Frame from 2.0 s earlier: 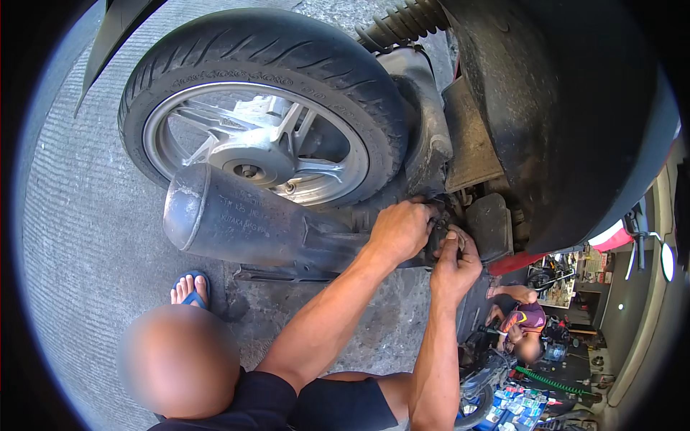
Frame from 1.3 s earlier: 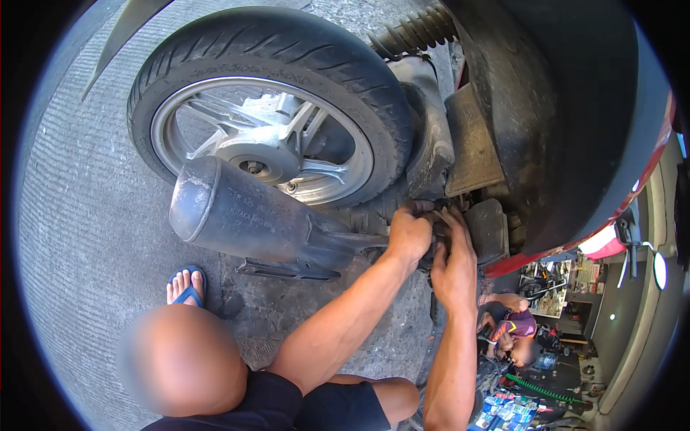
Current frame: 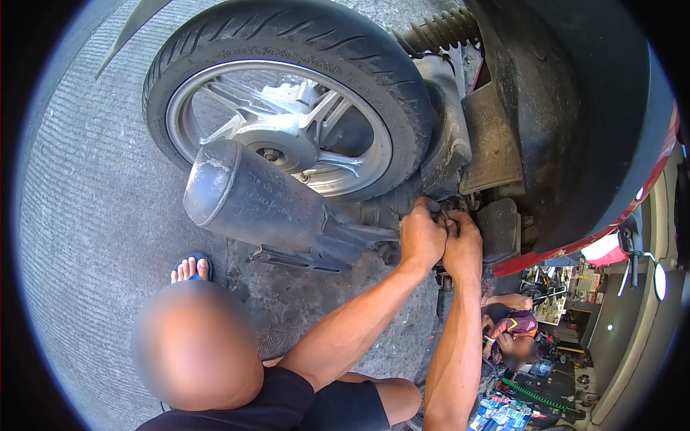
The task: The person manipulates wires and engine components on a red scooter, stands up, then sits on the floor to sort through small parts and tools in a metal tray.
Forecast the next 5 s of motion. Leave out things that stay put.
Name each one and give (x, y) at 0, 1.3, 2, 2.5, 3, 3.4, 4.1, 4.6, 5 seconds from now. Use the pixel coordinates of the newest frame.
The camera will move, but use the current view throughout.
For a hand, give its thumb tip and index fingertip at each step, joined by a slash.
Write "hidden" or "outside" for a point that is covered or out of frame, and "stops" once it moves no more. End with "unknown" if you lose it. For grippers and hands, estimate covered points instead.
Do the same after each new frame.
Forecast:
left hand: (436, 219)/(431, 209) (435, 218)/(435, 203) (431, 219)/(426, 203) (434, 224)/(418, 195) (421, 237)/(419, 223) (415, 279)/(408, 274) (426, 229)/(428, 216) (431, 246)/(435, 227) (436, 250)/(434, 230)
right hand: (452, 224)/(451, 214) (451, 203)/(451, 199) (448, 220)/(448, 213) (448, 224)/(445, 216) (446, 235)/(448, 209) (453, 236)/(453, 213) (452, 227)/(454, 224) (452, 223)/(455, 214) (447, 205)/(451, 207)

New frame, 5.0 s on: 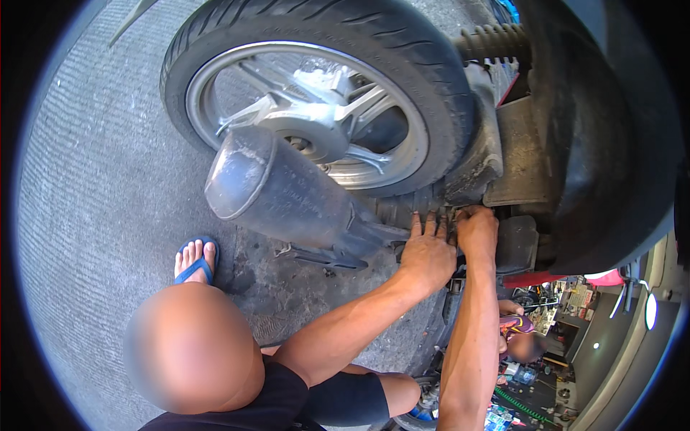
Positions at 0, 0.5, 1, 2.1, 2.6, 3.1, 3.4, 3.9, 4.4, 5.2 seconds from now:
left hand: (446, 251)/(446, 230) (458, 255)/(453, 240) (456, 260)/(455, 243) (455, 262)/(456, 244) (457, 262)/(457, 244) (457, 262)/(456, 247) (457, 263)/(458, 242) (454, 258)/(454, 241) (454, 260)/(451, 248) (447, 262)/(448, 246)
right hand: (460, 207)/(463, 208) (468, 214)/(476, 218) (471, 214)/(472, 220) (470, 221)/(469, 218) (467, 216)/(470, 212) (470, 223)/(468, 219) (462, 216)/(466, 218) (471, 213)/(469, 209) (471, 216)/(468, 215) (466, 217)/(469, 214)

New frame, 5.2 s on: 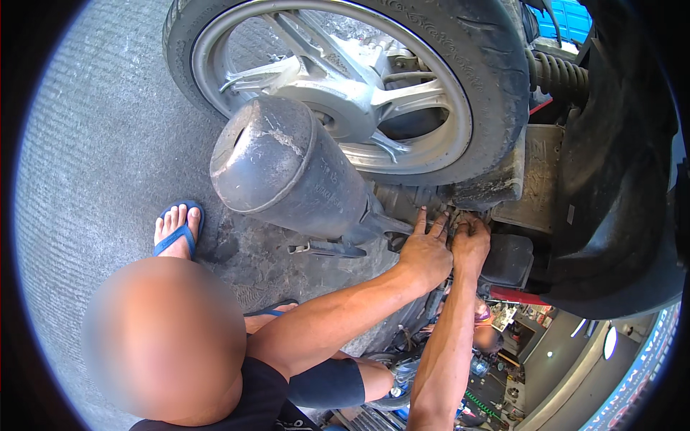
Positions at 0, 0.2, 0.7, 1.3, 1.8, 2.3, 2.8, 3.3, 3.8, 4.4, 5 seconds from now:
dusty wire harness: (453, 220) (453, 221) (457, 218) (461, 212) (460, 217) (459, 217) (461, 220) (455, 220) (454, 218) (459, 217) (477, 239)
left hand: (441, 262)/(443, 246) (442, 260)/(444, 245) (444, 226)/(445, 218) (443, 218)/(445, 215) (444, 213)/(443, 211) (444, 217)/(445, 210) (452, 240)/(452, 226) (443, 248)/(441, 239) (441, 252)/(444, 243) (438, 242)/(439, 236) (469, 218)/(470, 213)
right hand: (464, 221)/(466, 217) (465, 220)/(464, 218) (461, 221)/(453, 214) (454, 224)/(459, 217) (456, 238)/(464, 224) (458, 233)/(460, 227) (463, 238)/(464, 227) (465, 219)/(464, 216) (464, 215)/(471, 222) (463, 226)/(464, 226) (429, 256)/(439, 241)

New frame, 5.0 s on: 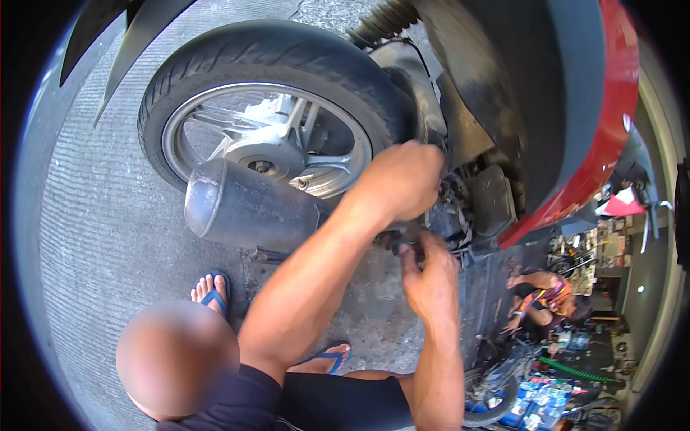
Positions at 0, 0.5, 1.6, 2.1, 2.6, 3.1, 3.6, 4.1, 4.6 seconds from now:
dusty wire harness: (451, 199) (426, 206) (432, 199) (428, 192) (435, 190) (442, 195) (435, 197) (436, 198) (435, 203)
left hand: (427, 183)/(430, 179) (422, 191)/(425, 180) (441, 187)/(443, 181) (436, 171)/(435, 161) (444, 180)/(442, 173) (445, 176)/(442, 174) unknown
right hand: (414, 240)/(420, 222) (417, 211)/(426, 200) (412, 206)/(431, 194) (411, 207)/(432, 194) (409, 209)/(427, 195) (389, 230)/(410, 211) (416, 230)/(435, 213) (431, 228)/(443, 216) (451, 219)/(457, 207)

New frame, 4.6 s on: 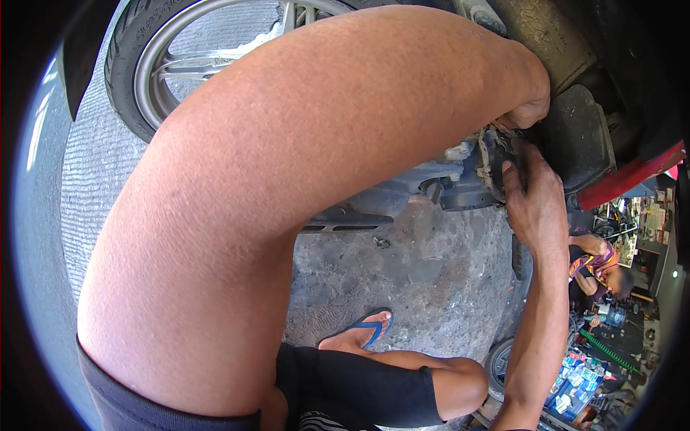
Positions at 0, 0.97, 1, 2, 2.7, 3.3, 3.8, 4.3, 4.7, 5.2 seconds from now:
dusty wire harness: (493, 142) (495, 163) (495, 163) (492, 157) (484, 138) (484, 145) (483, 138) (481, 127) (485, 125) (489, 126)
right hand: (515, 163)/(521, 148) (520, 153)/(518, 139) (520, 154)/(518, 140) (519, 166)/(519, 144) (512, 174)/(515, 145) (512, 165)/(516, 145) (514, 167)/(520, 143) (505, 177)/(520, 147) (487, 177)/(502, 140) (487, 164)/(503, 133)

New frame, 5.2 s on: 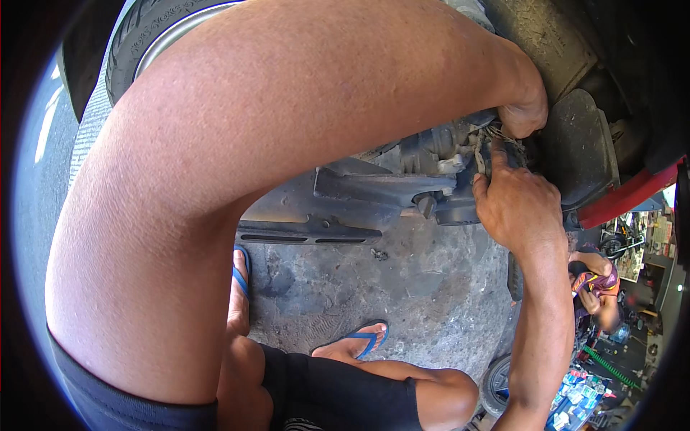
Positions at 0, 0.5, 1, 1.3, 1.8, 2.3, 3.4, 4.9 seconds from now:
left hand: (502, 131)/(498, 123) (503, 131)/(498, 123) (507, 127)/(503, 118) (511, 125)/(507, 116) (516, 126)/(512, 116) (520, 130)/(516, 120) (523, 137)/(520, 126) (516, 144)/(515, 131)

